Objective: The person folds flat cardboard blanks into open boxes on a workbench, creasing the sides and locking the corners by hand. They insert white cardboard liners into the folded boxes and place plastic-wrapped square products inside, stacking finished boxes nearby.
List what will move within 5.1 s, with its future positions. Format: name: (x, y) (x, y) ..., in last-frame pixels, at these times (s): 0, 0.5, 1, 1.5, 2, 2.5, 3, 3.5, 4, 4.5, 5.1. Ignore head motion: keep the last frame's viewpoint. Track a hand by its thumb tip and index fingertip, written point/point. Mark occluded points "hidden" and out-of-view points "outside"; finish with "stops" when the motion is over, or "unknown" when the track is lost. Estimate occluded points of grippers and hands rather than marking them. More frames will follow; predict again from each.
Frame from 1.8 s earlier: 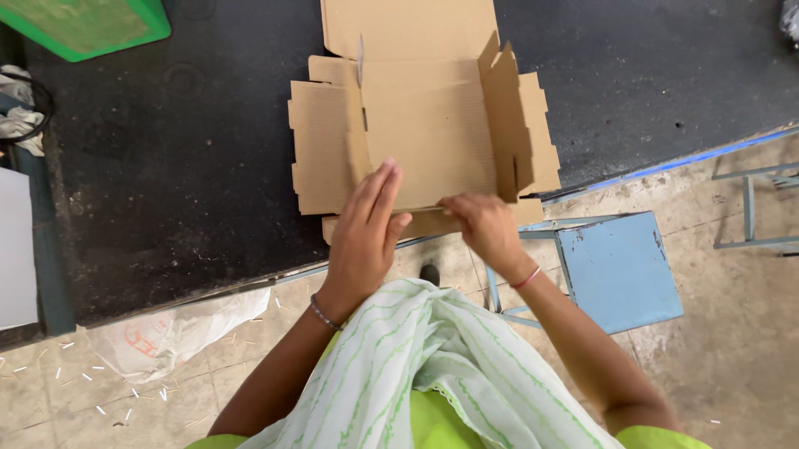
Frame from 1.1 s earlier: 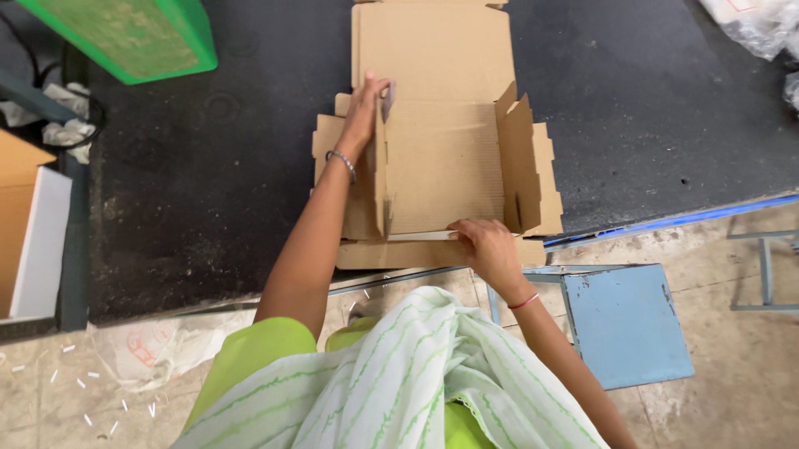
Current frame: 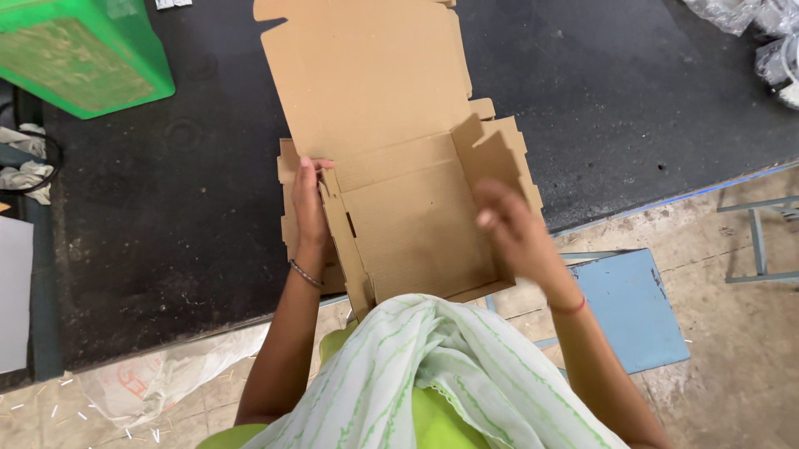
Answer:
cardboard box blank, brown with white outside: (406, 212) (412, 209) (410, 201) (400, 166) (407, 159) (405, 157) (409, 159) stops
left hand: (303, 161)/(331, 168) (301, 171)/(338, 178) (310, 172)/(331, 163) (316, 142)/(319, 130) (352, 143)/(326, 136) (347, 143)/(325, 133) (360, 144)/(325, 130) (361, 145)/(326, 131) (366, 153)/(324, 132) stops
right hand: (487, 219)/(487, 195) (507, 137)/(506, 140) (468, 285)/(457, 270) (449, 225)/(433, 219) (418, 241)/(402, 236) (407, 245)/(383, 212) (401, 255)/(411, 225) (405, 247)/(421, 220) (386, 245)/(404, 201) (391, 173)/(401, 173) (375, 226)/(383, 201)

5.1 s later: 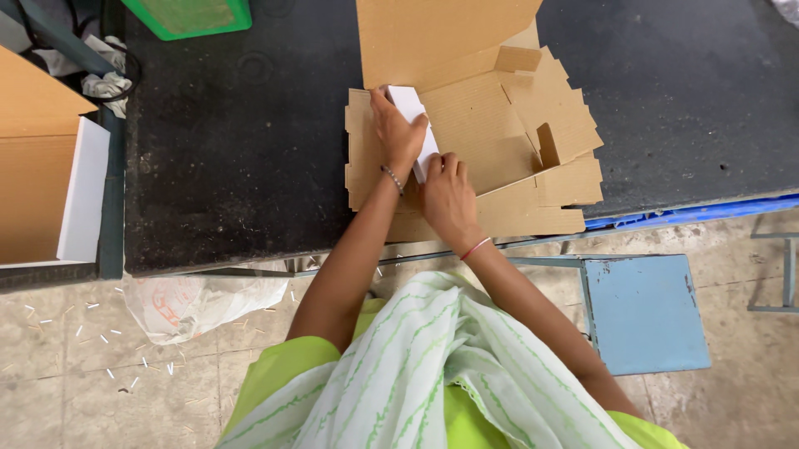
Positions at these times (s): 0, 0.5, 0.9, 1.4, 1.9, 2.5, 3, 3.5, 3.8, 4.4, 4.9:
cardboard box blank, brown with white outside: (472, 118) (502, 111) (499, 113) (499, 114) (481, 166) (499, 136) (482, 123) (471, 128) (468, 130) (464, 132) (454, 123)
left hand: (423, 114)/(385, 86) (465, 171)/(465, 147) (465, 174)/(454, 161) (469, 176)/(450, 169) (425, 101)/(436, 68) (465, 99)/(456, 86) (463, 196)/(466, 188) (508, 265)/(484, 195) (484, 245)/(475, 188) (473, 207)/(469, 193) (465, 190)/(459, 170)
right hand: (424, 187)/(436, 163) (489, 189)/(490, 166) (478, 182)/(486, 175) (478, 181)/(489, 185) (534, 183)/(523, 161) (555, 226)/(547, 171) (549, 173)/(536, 170) (543, 219)/(522, 162) (550, 196)/(514, 164) (561, 169)/(510, 168) (540, 147)/(521, 150)

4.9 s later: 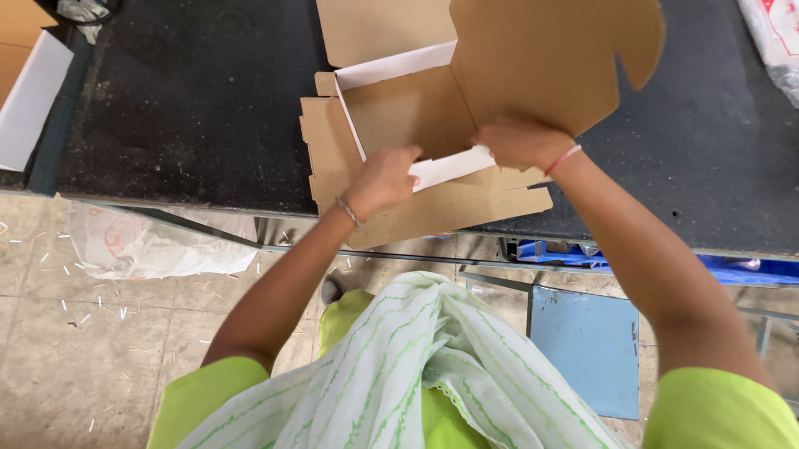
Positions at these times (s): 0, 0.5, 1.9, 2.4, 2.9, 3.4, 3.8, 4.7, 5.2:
cardboard box blank, brown with white outside: (412, 110) (417, 105) (144, 1) outside outside stops
cardboard box blank, brown with white outside: (418, 210) (418, 210) (418, 210) (418, 210) (368, 83) (402, 103) (399, 103) (388, 93) (401, 102)
small white cardboard scrap: hidden hidden (622, 189) (622, 189) (622, 189) (622, 189) (597, 188) hidden hidden
left hand: (417, 182)/(416, 161) (425, 180)/(423, 156) (285, 106)/(267, 110) (0, 67)/outside (99, 105)/(81, 86) (343, 193)/(338, 167) (302, 135)/(298, 119) (301, 140)/(287, 117) (333, 158)/(332, 158)
right hand: (501, 153)/(483, 154) (484, 151)/(461, 141) (439, 157)/(439, 150) (352, 189)/(344, 181) (386, 204)/(382, 194) (480, 182)/(483, 169) (598, 186)/(610, 201) (564, 178)/(555, 166) (502, 195)/(513, 178)

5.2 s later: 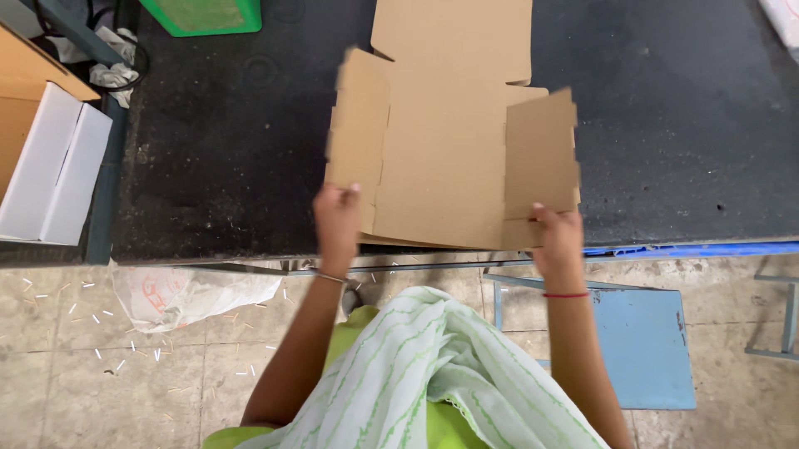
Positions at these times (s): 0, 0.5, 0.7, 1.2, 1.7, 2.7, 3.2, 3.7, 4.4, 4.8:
cardboard box blank, brown with white outside: (447, 143) (448, 144) (451, 140) (445, 143) (453, 151) (449, 166) (449, 165) (449, 157) (459, 153) (461, 165)
left hand: (362, 191)/(360, 190) (444, 225)/(430, 186) (422, 155)/(422, 145) (414, 94)/(408, 110) (413, 118)/(407, 91) (396, 63)/(407, 94) (369, 273)/(366, 248) (393, 254)/(399, 221) (358, 72)/(383, 74) (386, 57)/(419, 88)
right hand: (533, 208)/(541, 189) (442, 203)/(465, 179) (502, 153)/(492, 155) (508, 133)/(527, 112) (500, 148)/(533, 119) (553, 96)/(521, 115) (535, 278)/(520, 268) (434, 287)/(435, 260) (462, 238)/(458, 232) (465, 238)/(457, 233)

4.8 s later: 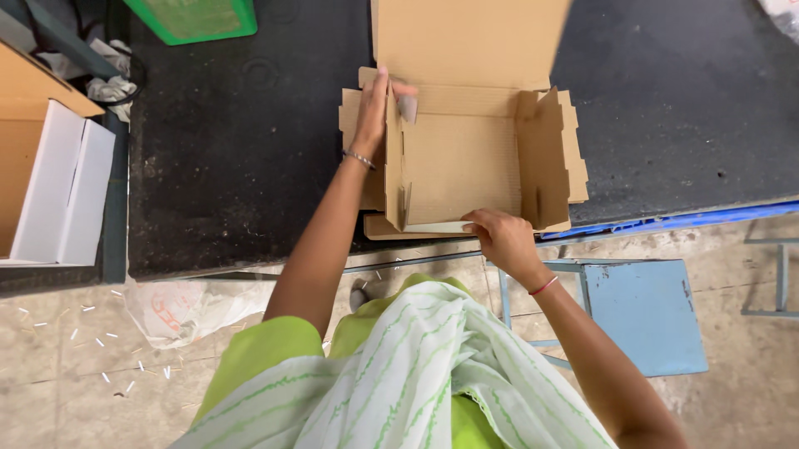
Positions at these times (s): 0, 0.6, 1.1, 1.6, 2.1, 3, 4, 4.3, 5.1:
cardboard box blank, brown with white outside: (462, 156) (462, 154) (463, 151) (467, 153) (469, 155) (515, 122) (497, 126) (482, 117) (473, 132)
left hand: (384, 52)/(417, 82) (408, 106)/(399, 97) (410, 110)/(399, 96) (435, 126)/(403, 97) (425, 128)/(395, 87) (480, 194)/(476, 168) (429, 116)/(433, 98) (440, 149)/(441, 130) (493, 225)/(461, 193)
right hand: (474, 227)/(467, 223) (460, 226)/(411, 197) (449, 230)/(412, 176) (435, 236)/(443, 215) (429, 236)/(439, 227) (506, 189)/(503, 177) (491, 206)/(493, 194) (595, 154)/(575, 121) (551, 188)/(537, 175)

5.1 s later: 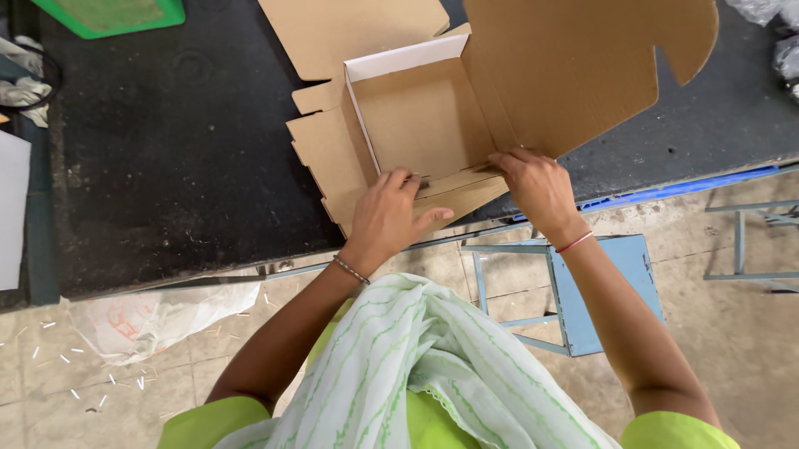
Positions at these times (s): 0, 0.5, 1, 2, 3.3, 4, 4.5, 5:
cardboard box blank, brown with white outside: (424, 118) (419, 109) (417, 107) (404, 65) outside outside stops
flat brown cardboard box blank: (335, 156) (335, 156) (335, 156) (335, 156) (335, 156) (335, 156) (401, 124) (401, 121)
left hand: (450, 214)/(417, 182) (423, 170)/(403, 168) (432, 176)/(422, 168) (417, 141)/(405, 134) outside (239, 190)/(205, 171) (288, 175)/(276, 158) (289, 164)/(268, 143)
right hand: (507, 172)/(493, 159) (490, 156)/(485, 145) (467, 172)/(462, 148) (479, 130)/(486, 115) (289, 305)/(254, 277) (495, 140)/(486, 134) (516, 158)/(535, 146) (524, 157)/(535, 143)

